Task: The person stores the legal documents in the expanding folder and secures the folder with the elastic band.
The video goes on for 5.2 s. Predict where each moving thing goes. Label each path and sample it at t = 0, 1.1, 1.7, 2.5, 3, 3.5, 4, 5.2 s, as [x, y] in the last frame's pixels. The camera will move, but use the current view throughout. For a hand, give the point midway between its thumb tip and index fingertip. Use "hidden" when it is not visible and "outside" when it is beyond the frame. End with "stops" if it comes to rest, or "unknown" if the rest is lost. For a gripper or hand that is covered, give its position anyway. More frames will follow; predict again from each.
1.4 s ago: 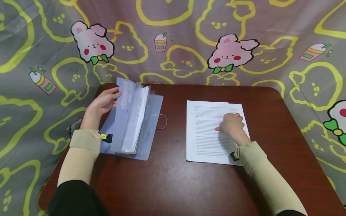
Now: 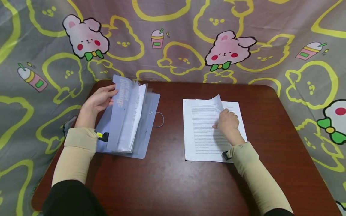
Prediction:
printed white document: [208, 129] [210, 131] [206, 128] [198, 123] [189, 121] [178, 120] [170, 120] [163, 116]
right hand: [220, 122] [230, 124] [229, 123] [221, 117] [212, 114] [201, 112] [193, 111] [186, 106]

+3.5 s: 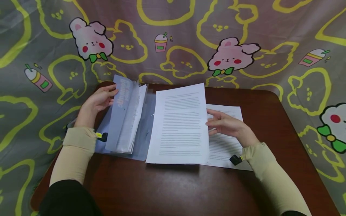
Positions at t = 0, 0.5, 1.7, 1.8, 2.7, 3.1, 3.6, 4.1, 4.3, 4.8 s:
printed white document: [179, 124] [171, 124] [164, 120] [163, 120] [156, 120] [153, 121] [151, 121] [150, 122] stops
right hand: [202, 117] [194, 116] [187, 110] [185, 110] [174, 113] [171, 115] [167, 115] [165, 116] stops

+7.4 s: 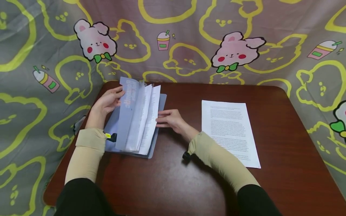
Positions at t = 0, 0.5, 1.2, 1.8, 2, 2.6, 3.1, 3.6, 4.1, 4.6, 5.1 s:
right hand: [156, 117] [152, 119] [149, 119] [149, 120] [149, 121] [164, 116] [177, 112] [195, 115] [217, 117] [233, 121] [245, 125]

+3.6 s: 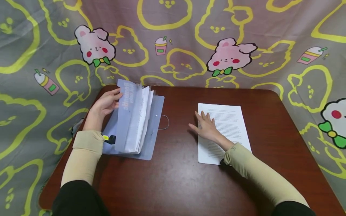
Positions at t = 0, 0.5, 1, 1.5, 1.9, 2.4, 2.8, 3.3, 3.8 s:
right hand: [191, 118] [212, 119] [228, 123] [240, 127] [239, 128] [242, 126] [247, 128] [250, 130] [251, 127]

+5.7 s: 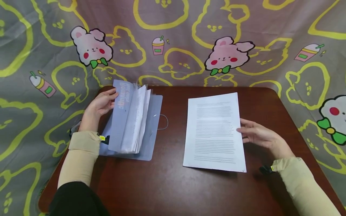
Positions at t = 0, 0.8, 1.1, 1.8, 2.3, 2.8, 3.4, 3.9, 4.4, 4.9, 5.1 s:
printed white document: hidden [186, 124] [179, 123] [169, 121] [165, 121] [160, 121] [159, 120] [157, 120] [153, 120] stops

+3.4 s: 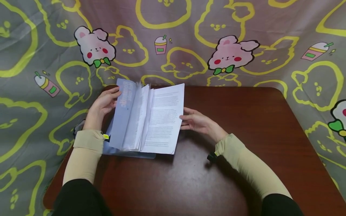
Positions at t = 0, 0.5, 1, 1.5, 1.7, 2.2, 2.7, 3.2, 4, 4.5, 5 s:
blue expanding folder: [128, 121] [128, 120] [129, 120] [130, 120] [132, 120] [132, 122] [135, 123] [136, 123] [137, 124] stops
printed white document: [161, 120] [159, 120] [155, 120] [156, 121] [155, 121] [154, 122] [152, 122] [151, 122] [152, 123] [153, 124] [155, 126]
left hand: [120, 89] [120, 89] [120, 89] [120, 89] [121, 89] [123, 90] [125, 91] [126, 92] [128, 93] [129, 96] [130, 97]
right hand: [177, 113] [174, 113] [168, 114] [166, 115] [163, 116] [159, 116] [154, 118] [154, 118] [152, 121] [154, 120] [156, 120]

